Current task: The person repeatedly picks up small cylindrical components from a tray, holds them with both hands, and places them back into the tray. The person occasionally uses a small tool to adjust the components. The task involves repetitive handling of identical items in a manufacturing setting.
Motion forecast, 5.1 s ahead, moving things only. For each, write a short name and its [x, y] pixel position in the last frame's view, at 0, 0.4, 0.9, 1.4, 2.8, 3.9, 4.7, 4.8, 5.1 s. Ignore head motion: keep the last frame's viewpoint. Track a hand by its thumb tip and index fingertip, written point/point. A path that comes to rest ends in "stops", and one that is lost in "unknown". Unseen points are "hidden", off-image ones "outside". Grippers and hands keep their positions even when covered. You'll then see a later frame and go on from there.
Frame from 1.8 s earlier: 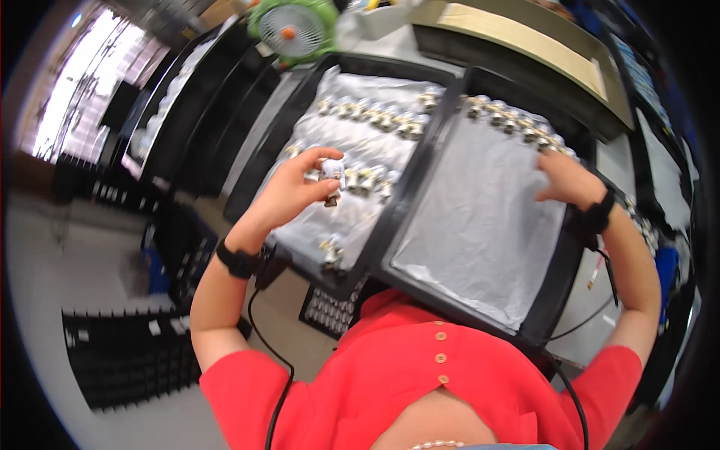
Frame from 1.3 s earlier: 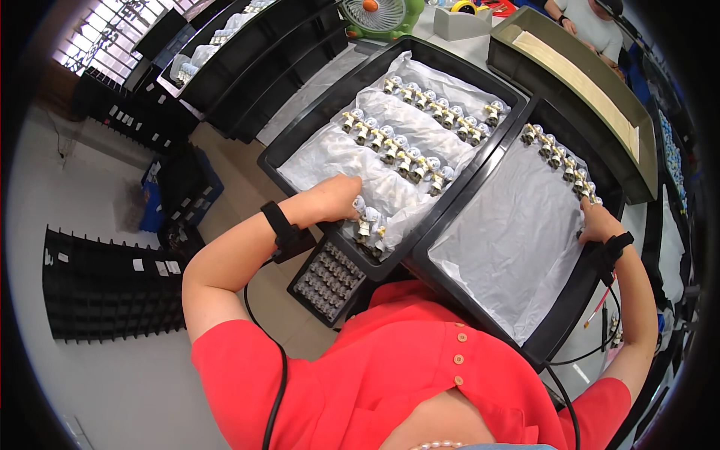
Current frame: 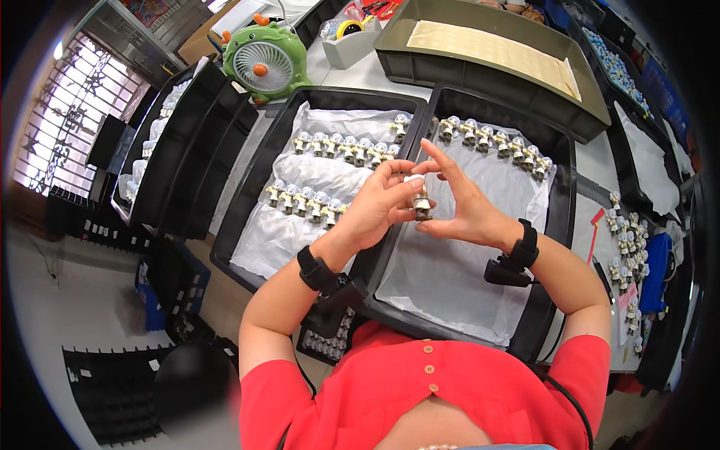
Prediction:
small white and gold figurine: [419, 197] [425, 190] [420, 192] [418, 186] [417, 191] [369, 177] [287, 265] [287, 264] [281, 267]
left hand: [418, 180]/[416, 167] [407, 178]/[424, 148] [414, 185]/[421, 153] [424, 196]/[417, 169] [402, 189]/[423, 150] [363, 173]/[367, 148] [287, 272]/[280, 257] [286, 272]/[279, 257] [289, 245]/[285, 229]
right hand: [426, 225]/[424, 142] [427, 226]/[441, 133] [423, 225]/[436, 139] [430, 207]/[421, 172] [421, 226]/[423, 163] [432, 194]/[434, 188] [448, 190]/[447, 177] [450, 180]/[449, 164] [449, 141]/[456, 113]

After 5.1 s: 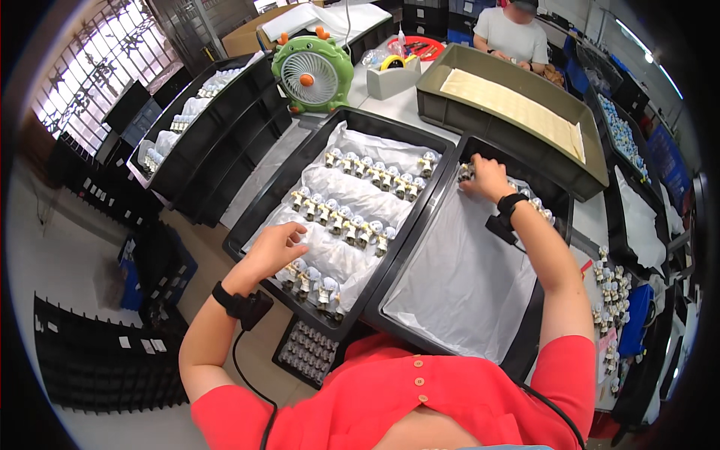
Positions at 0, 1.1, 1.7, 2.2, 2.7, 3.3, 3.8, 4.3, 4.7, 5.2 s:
small white and gold figurine: [466, 172] [448, 198] [451, 209] [449, 217] [449, 220] [439, 218] [440, 213] [439, 208] [303, 226] [274, 261]
left hand: [306, 251]/[303, 234] [435, 202]/[433, 180] [437, 204]/[433, 178] [449, 230]/[450, 195] [444, 228]/[446, 176] [435, 227]/[439, 174] [431, 205]/[439, 180] [429, 192]/[440, 181] [315, 235]/[309, 214] [277, 269]/[272, 253]
right hand: [464, 184]/[474, 161] [447, 230]/[447, 177] [441, 239]/[464, 171] [435, 247]/[450, 202] [432, 247]/[454, 186] [433, 244]/[449, 190] [435, 247]/[444, 193] [439, 236]/[442, 187] [449, 221]/[447, 185] [457, 211]/[455, 196]

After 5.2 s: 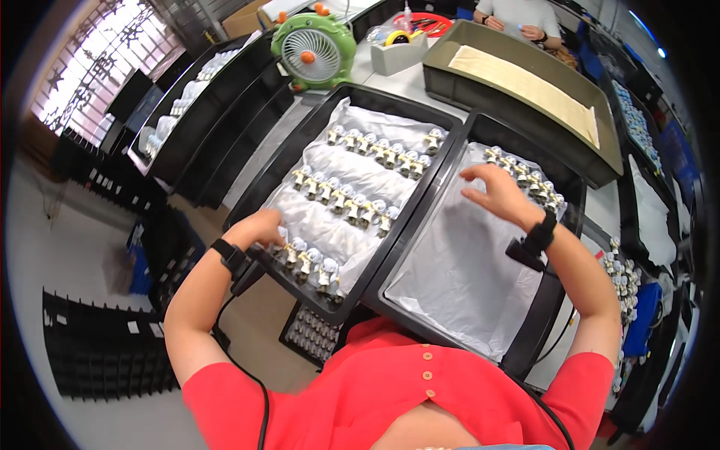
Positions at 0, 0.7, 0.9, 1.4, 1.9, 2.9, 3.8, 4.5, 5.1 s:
small white and gold figurine: [493, 156] [496, 159] [488, 145] [456, 188] [452, 192] [450, 193] [460, 195] [446, 183] [424, 182]
left hand: [282, 247]/[278, 230] [384, 220]/[391, 189] [445, 209]/[450, 166] [441, 172]/[448, 159] [440, 176]/[444, 171] [448, 185]/[446, 170] [449, 189]/[470, 177] [425, 167]/[448, 171] [412, 160]/[420, 166]
right hand: [467, 192]/[466, 176] [493, 173]/[494, 134] [486, 166]/[495, 112] [455, 217]/[470, 139] [453, 222]/[464, 145] [446, 228]/[454, 166] [445, 226]/[470, 155] [452, 214]/[465, 192] [476, 175]/[479, 166]

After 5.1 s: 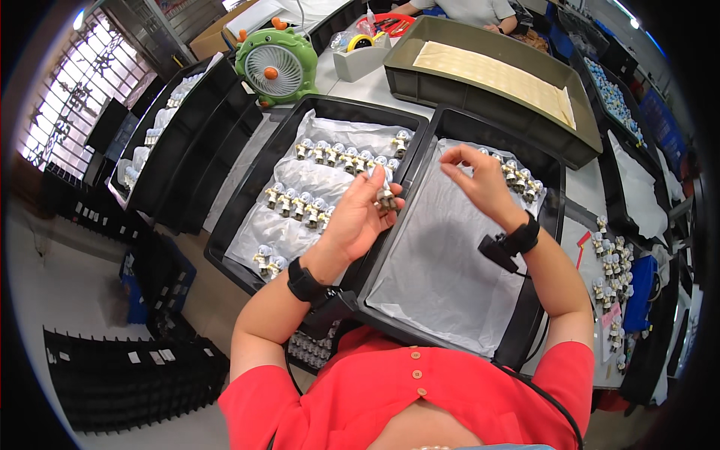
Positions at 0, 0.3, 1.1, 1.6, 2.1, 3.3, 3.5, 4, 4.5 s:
small white and gold figurine: [384, 189] [290, 174] [251, 250] [256, 254] [258, 255] [251, 257] stops
small white and gold figurine: [485, 160] [487, 160] [443, 149] [419, 185] [421, 188] [407, 187] [402, 193] [401, 193] [397, 196]
left hand: [372, 167]/[382, 171] [310, 168]/[313, 146] [251, 253]/[251, 236] [260, 256]/[259, 241] [264, 264]/[263, 235] [416, 213]/[398, 162] [416, 213]/[398, 163] [412, 205]/[397, 164] [384, 186]/[396, 169]
right hand: [442, 172]/[445, 162] [488, 171]/[485, 149] [450, 166]/[442, 132] [428, 206]/[413, 163] [430, 209]/[415, 171] [414, 217]/[417, 156] [410, 223]/[410, 161] [408, 222]/[410, 160] [423, 207]/[428, 143]

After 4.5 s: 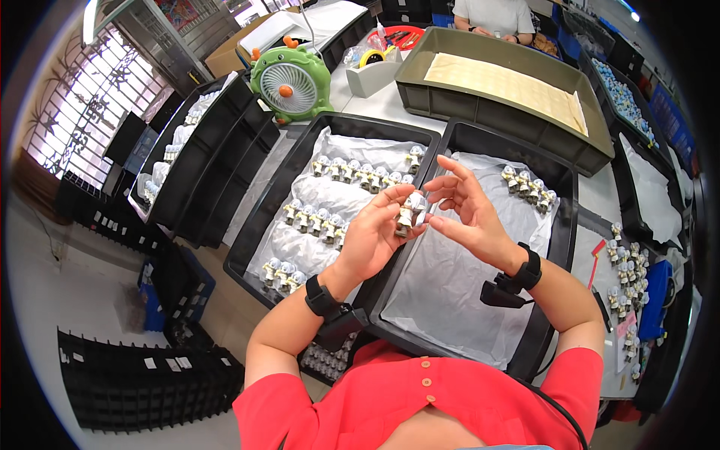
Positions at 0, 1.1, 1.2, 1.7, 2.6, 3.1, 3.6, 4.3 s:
small white and gold figurine: [411, 213] [397, 211] [401, 208] [454, 183] [468, 189] [468, 189] [467, 189] [440, 223]
left hand: [397, 203]/[409, 186] [376, 190]/[404, 180] [378, 190]/[402, 176] [398, 198]/[403, 173] [404, 199]/[406, 185] [408, 204]/[409, 188] [409, 208]/[408, 190] [435, 240]/[442, 214]
right hand: [435, 223]/[439, 160] [423, 244]/[412, 212] [420, 247]/[414, 213] [454, 195]/[452, 172] [505, 193]/[485, 177] [503, 196]/[485, 176] [475, 199]/[467, 173] [438, 237]/[429, 207]

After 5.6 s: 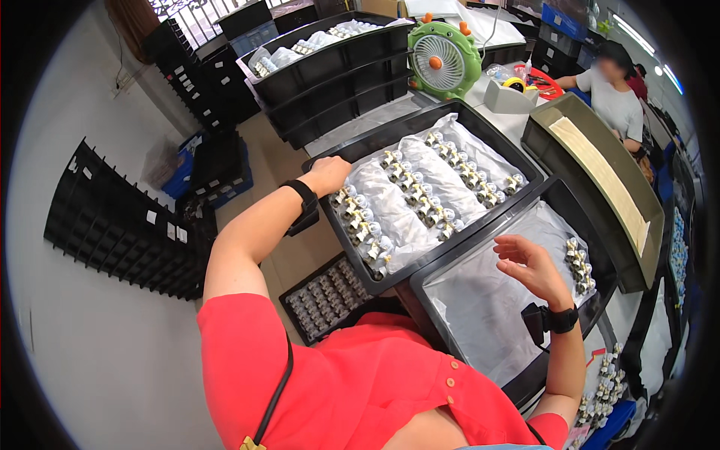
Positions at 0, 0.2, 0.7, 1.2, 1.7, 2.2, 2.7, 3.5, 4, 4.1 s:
left hand: [338, 182]/[340, 174] [343, 178]/[344, 160] [355, 227]/[354, 216] [346, 218]/[324, 184] [434, 216]/[449, 194] [471, 169]/[475, 162] [471, 153]/[469, 141] [462, 142]/[461, 137] [468, 152]/[465, 132] [469, 153]/[464, 133]
right hand: [501, 264]/[499, 241] [498, 266]/[497, 244] [508, 256]/[505, 234] [599, 283]/[600, 263] [584, 285]/[584, 259] outside [601, 443]/outside [605, 320]/[613, 308] [586, 305]/[581, 286] [592, 286]/[586, 268]

